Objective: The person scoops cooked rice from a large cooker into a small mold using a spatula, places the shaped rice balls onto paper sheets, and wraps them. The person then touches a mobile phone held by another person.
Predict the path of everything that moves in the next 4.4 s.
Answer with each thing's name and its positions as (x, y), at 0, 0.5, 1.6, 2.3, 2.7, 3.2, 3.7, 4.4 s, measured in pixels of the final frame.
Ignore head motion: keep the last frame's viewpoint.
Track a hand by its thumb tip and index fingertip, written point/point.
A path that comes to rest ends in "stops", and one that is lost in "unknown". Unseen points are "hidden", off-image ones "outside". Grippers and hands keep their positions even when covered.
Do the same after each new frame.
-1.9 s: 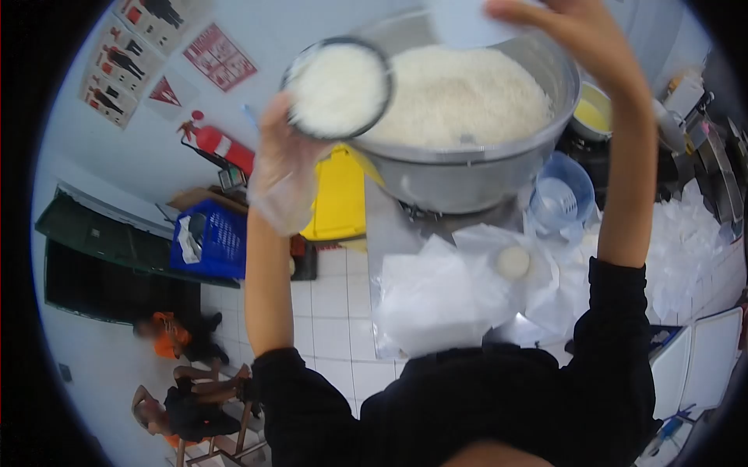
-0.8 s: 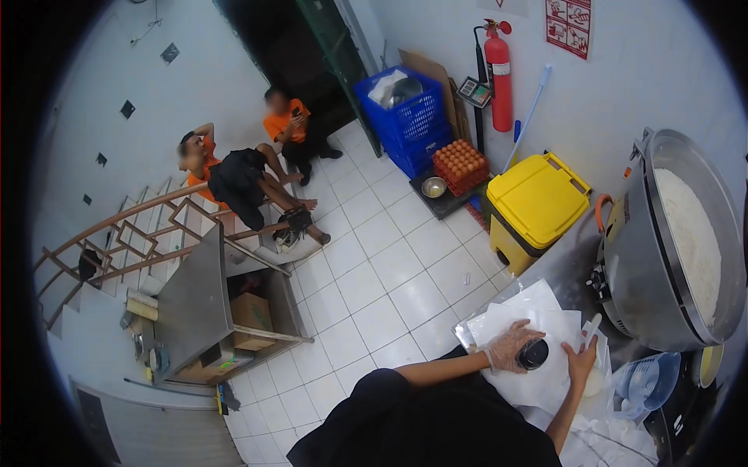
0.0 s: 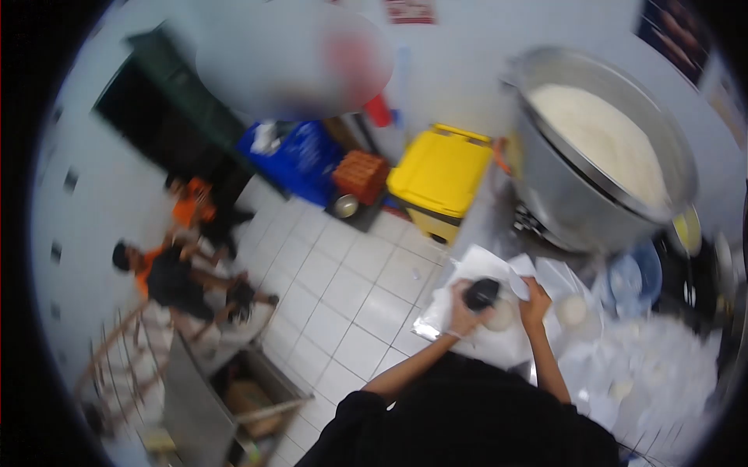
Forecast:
small black rice mold: (480, 294) (497, 243) (501, 251) (497, 250) (497, 249) (492, 246) (485, 119) (605, 150)
white plastic rice spatula: (520, 284) (526, 285) (554, 353) (584, 387) (602, 385) (638, 395) (668, 379) (704, 334)
molded rice ball: (499, 315) (499, 315) (507, 334) (546, 365) (567, 374) (612, 380) hidden hidden
white wrapping paper sheet: (487, 315) (487, 315) (499, 332) (542, 364) (561, 375) (602, 380) hidden hidden
left hand: (492, 312)/(469, 282) (487, 236)/(497, 242) (497, 247)/(501, 247) (493, 243)/(499, 246) (492, 241)/(498, 246) (482, 240)/(495, 247) (471, 119)/(462, 100) (595, 153)/(596, 135)
right hand: (525, 292)/(523, 281) (519, 303)/(529, 286) (540, 349)/(540, 351) (577, 384)/(587, 385) (597, 386)/(604, 383) (627, 391)/(636, 397) (663, 374)/(661, 377) (699, 327)/(696, 326)

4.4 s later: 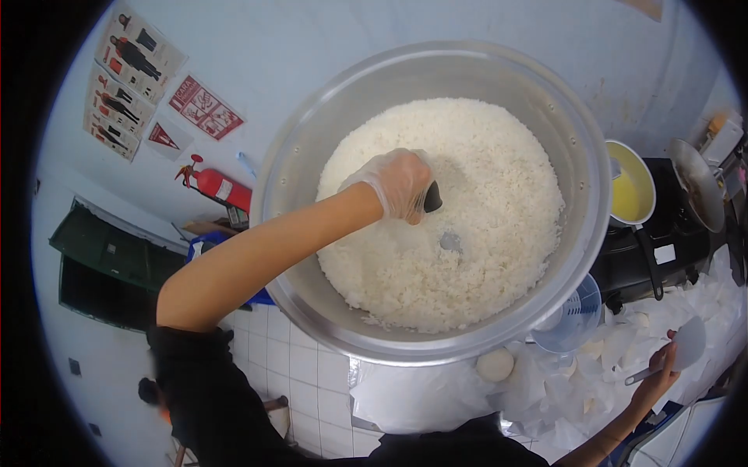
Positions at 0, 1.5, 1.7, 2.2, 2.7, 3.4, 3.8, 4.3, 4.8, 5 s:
small black rice mold: (429, 196) (443, 265) (440, 273) (410, 280) (469, 245) (472, 273) (420, 238) (379, 227) (315, 197) (235, 223)
white plastic rice spatula: (686, 346) (692, 337) (694, 333) (695, 328) (695, 326) (698, 331) (703, 294) (428, 255) (320, 166) (347, 64)
molded rice ball: hidden hidden hidden (414, 289) (473, 252) (475, 292) (431, 249) (374, 232) (311, 206) (233, 219)
left hand: (412, 216)/(406, 185) (428, 276)/(450, 247) (422, 285)/(447, 254) (405, 264)/(416, 240) (457, 245)/(447, 230) (453, 287)/(457, 258) (411, 213)/(409, 213) (342, 184)/(380, 169) (247, 176)/(286, 155) (179, 227)/(219, 202)
right hand: (675, 343)/(673, 333) (683, 333)/(682, 324) (687, 329)/(686, 320) (686, 326)/(685, 315) (683, 324)/(682, 315) (685, 328)/(684, 319) (702, 318)/(708, 283) (456, 243)/(458, 137) (358, 137)/(329, 43) (397, 56)/outside

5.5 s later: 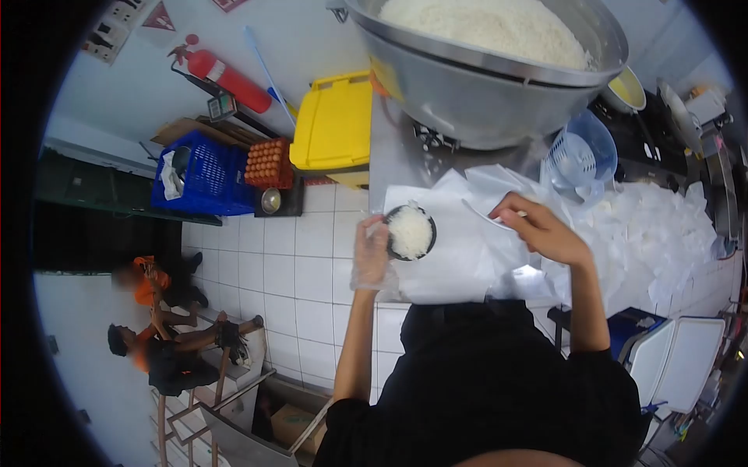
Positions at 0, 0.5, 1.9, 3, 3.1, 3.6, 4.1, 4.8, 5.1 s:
small black rice mold: (409, 232) (425, 243) (428, 242) (426, 239) stops
white plastic rice spatula: (484, 217) (443, 223) (462, 232) (431, 242) (429, 239) (433, 240) (429, 239) (432, 237) (482, 215)
molded rice ball: (409, 232) (426, 244) (428, 242) hidden hidden hidden hidden hidden (426, 237)
left hand: (385, 225)/(380, 216) (408, 230)/(406, 226) (398, 252)/(413, 258) (403, 225)/(416, 222) (405, 224)/(416, 222) (437, 268)/(402, 213) (438, 261)/(404, 212) (439, 261)/(414, 217) (436, 255)/(416, 217)
right hand: (504, 216)/(497, 218) (449, 222)/(446, 220) (469, 248)/(476, 226) (437, 238)/(447, 216) (435, 233)/(444, 213) (440, 239)/(449, 208) (432, 235)/(429, 208) (431, 239)/(434, 200) (484, 217)/(494, 195)

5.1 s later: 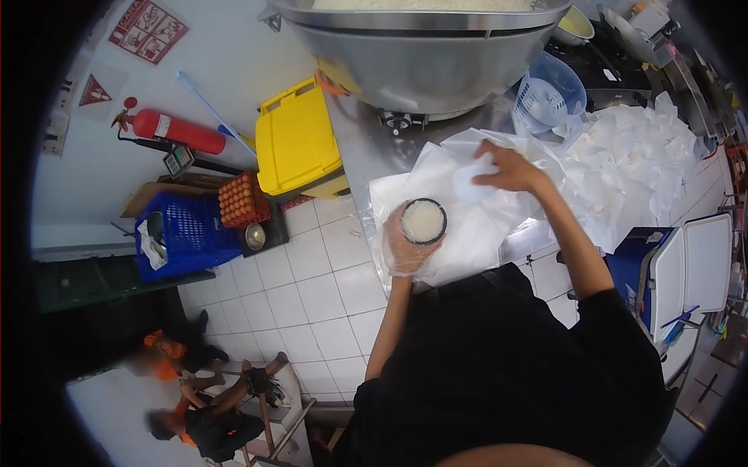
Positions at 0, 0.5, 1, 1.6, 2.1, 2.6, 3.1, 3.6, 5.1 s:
small black rice mold: (423, 221) (473, 226) (480, 223) (455, 223) (406, 209) (364, 167) (356, 198) (343, 223) (340, 240)
white plastic rice spatula: (473, 181) (537, 196) (513, 214) (495, 215) (506, 217) (462, 208) (451, 202) (444, 207) (423, 190)
molded rice ball: (423, 221) hidden hidden hidden (439, 241) stops
left hand: (440, 235)/(408, 204) (461, 242)/(491, 226) (487, 245)/(473, 203) (466, 240)/(441, 209) (414, 219)/(393, 201) (338, 175)/(358, 161) (331, 213)/(354, 194) (319, 243)/(340, 218) (320, 262)/(338, 229)
right hand: (476, 182)/(479, 158) (540, 197)/(547, 189) (509, 231)/(523, 202) (486, 248)/(507, 200) (494, 238)/(513, 202) (479, 214)/(470, 186) (465, 204)/(455, 184) (452, 205)/(450, 196) (433, 195)/(431, 186)

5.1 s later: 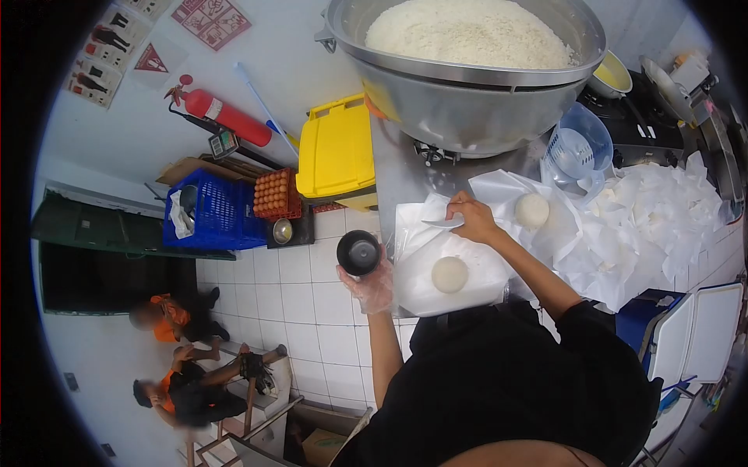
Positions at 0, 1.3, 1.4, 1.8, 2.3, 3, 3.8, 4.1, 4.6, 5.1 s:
small black rice mold: (359, 252) (416, 217) (416, 217) (411, 215) (410, 215) (413, 213) (285, 109) outside (453, 61) (421, 43)
white plastic rice spatula: (444, 222) (554, 274) (555, 283) (567, 277) (586, 284) (566, 288) (658, 227) (674, 160) (672, 151) (661, 144)
molded rice ball: (450, 274) (485, 276) (484, 277) (514, 279) (540, 275) (538, 270) (584, 265) hidden hidden hidden
white wrapping paper sheet: (450, 264) (485, 276) (485, 278) (514, 283) (543, 281) (541, 277) (583, 271) hidden hidden hidden
left hand: (337, 268)/(360, 243) (397, 216)/(396, 213) (403, 219)/(394, 210) (391, 216)/(388, 211) (397, 212)/(382, 206) (397, 208)/(396, 209) (270, 132)/(268, 108) (448, 6)/outside (441, 68)/(442, 59) (412, 51)/(396, 38)
right hand: (452, 228)/(451, 219) (535, 286)/(536, 283) (540, 292)/(547, 286) (564, 288)/(571, 278) (580, 289)/(586, 282) (565, 299)/(569, 290) (645, 235)/(660, 226) (664, 163)/(669, 160) (656, 151)/(660, 147) (650, 146)/(652, 142)

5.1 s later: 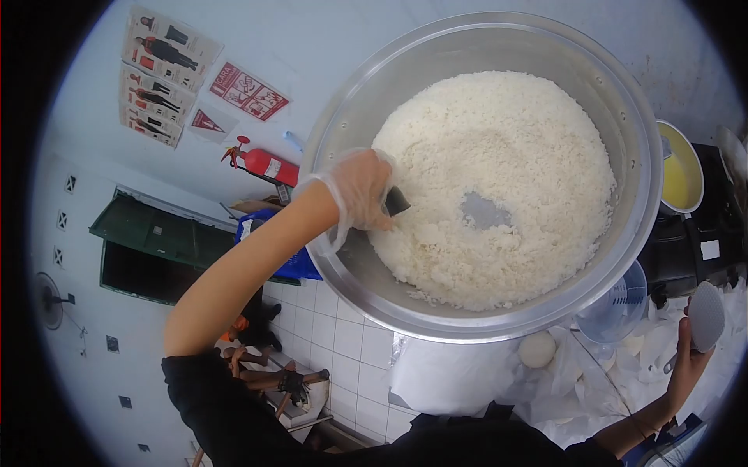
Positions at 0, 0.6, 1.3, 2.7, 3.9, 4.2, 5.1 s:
small black rice mold: (395, 201) (407, 221) (444, 271) (384, 159) (329, 101) (390, 126) (324, 109)
white plastic rice spatula: (705, 319) (705, 331) (714, 348) (410, 153) (436, 70) (423, 120) (340, 113)
scooped portion of rice: hidden hidden (438, 293) (380, 197) (329, 99) (373, 126) (314, 87)
left hand: (379, 220)/(366, 197) (399, 237)/(393, 210) (439, 278)/(441, 251) (354, 147)/(364, 133) (251, 96)/(316, 79) (322, 120)/(352, 104) (255, 130)/(295, 104)
right hand: (687, 324)/(697, 309) (688, 334)/(696, 319) (694, 350)/(702, 332) (434, 142)/(375, 13) (464, 87)/outside (448, 132)/(443, 13) (353, 107)/outside

